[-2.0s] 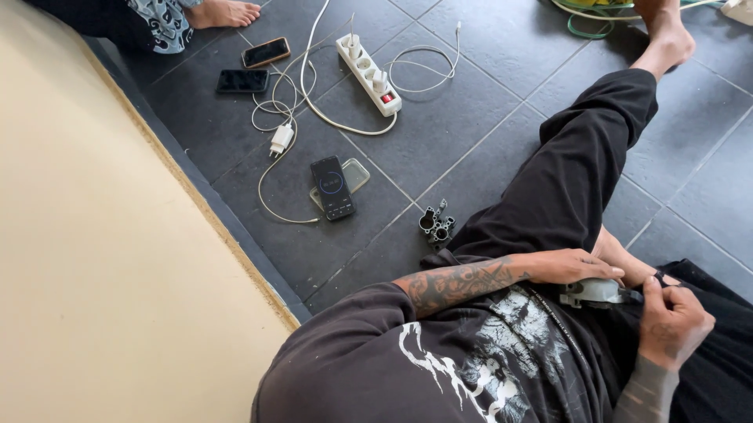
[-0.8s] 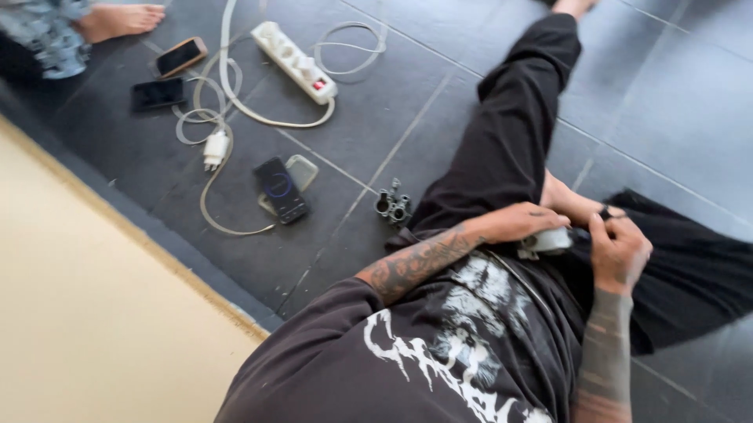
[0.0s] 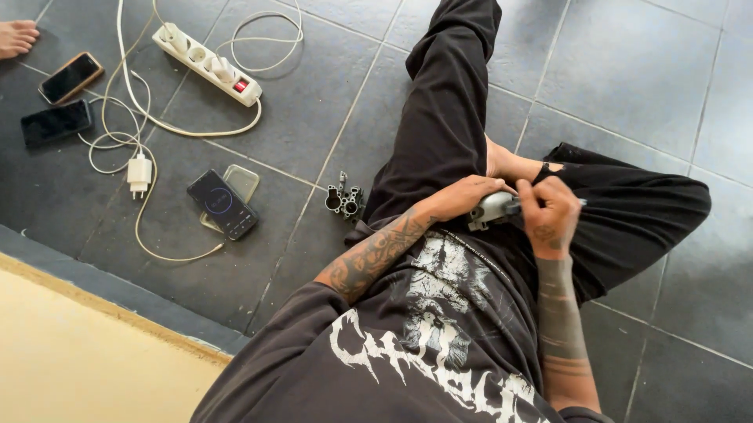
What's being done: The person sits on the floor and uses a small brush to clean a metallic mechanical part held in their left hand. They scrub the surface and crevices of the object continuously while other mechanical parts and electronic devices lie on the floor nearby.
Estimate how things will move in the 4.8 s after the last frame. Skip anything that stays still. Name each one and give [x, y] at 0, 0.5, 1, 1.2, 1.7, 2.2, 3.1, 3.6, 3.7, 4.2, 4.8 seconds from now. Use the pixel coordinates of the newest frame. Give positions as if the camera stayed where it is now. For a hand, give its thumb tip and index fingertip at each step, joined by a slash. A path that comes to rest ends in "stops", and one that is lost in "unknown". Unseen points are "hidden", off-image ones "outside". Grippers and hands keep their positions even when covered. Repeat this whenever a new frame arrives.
left hand: [511, 178]/[518, 188] [507, 176]/[513, 185] [495, 188]/[510, 192] [506, 183]/[516, 193] [504, 183]/[522, 194] [511, 180]/[520, 196] [503, 180]/[513, 191] [509, 180]/[520, 192] [506, 181]/[520, 191] [501, 182]/[510, 189] [509, 179]/[515, 188]
right hand: [522, 180]/[532, 206] [514, 180]/[526, 202] [535, 179]/[542, 202] [504, 186]/[516, 212] [534, 180]/[543, 205] [502, 187]/[514, 212] [513, 183]/[521, 209] [523, 179]/[529, 202] [528, 181]/[537, 204] [512, 185]/[519, 210] [513, 183]/[523, 210]

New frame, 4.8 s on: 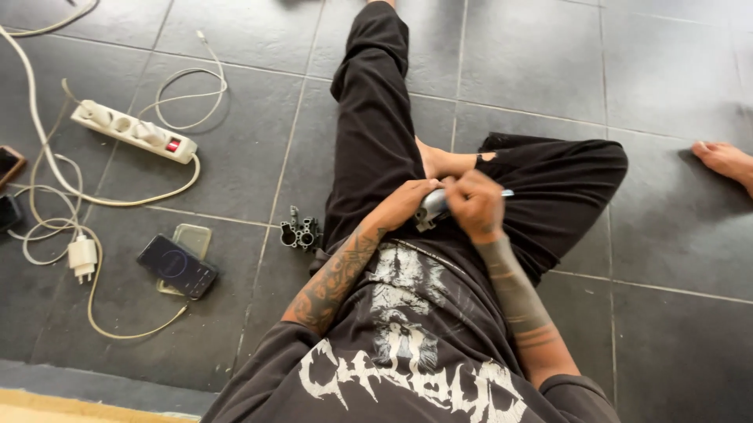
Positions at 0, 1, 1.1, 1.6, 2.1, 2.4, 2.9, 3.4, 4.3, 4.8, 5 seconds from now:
silver metal mechanical part: [433, 207] [435, 207] [434, 208] [435, 206] [424, 208] [432, 206] [435, 207] [433, 207] [430, 201] [415, 188] [412, 187]
small blue-handled brush: [476, 197] [484, 198] [488, 198] [486, 196] [470, 200] [478, 200] [489, 198] [471, 198] [485, 189] [474, 180] [454, 184]
left hand: [441, 177]/[451, 183] [440, 178]/[457, 187] [441, 179]/[456, 187] [440, 176]/[454, 184] [429, 186]/[446, 190] [442, 179]/[451, 184] [437, 176]/[451, 184] [437, 177]/[452, 182] [433, 174]/[449, 178] [410, 158]/[426, 159] [406, 158]/[423, 160]
right hand: [447, 180]/[462, 202] [460, 174]/[470, 196] [462, 174]/[469, 197] [459, 174]/[467, 195] [432, 188]/[446, 209] [445, 184]/[458, 208] [465, 173]/[478, 198] [460, 174]/[475, 195] [463, 166]/[479, 190] [483, 171]/[468, 174] [439, 189]/[447, 174]

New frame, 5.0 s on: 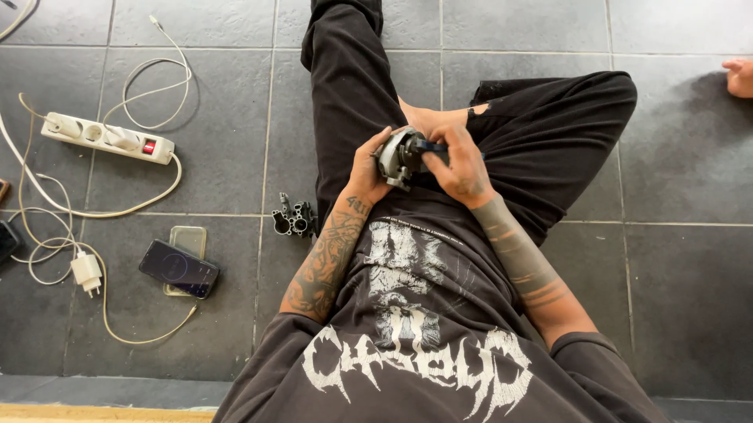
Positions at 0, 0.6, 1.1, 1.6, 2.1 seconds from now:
silver metal mechanical part: [400, 156] [397, 151] [394, 147] stops
right hand: [426, 156]/[433, 138] [425, 144]/[423, 140] [431, 135]/[431, 132] [421, 149]/[424, 148] [426, 144]/[430, 146]

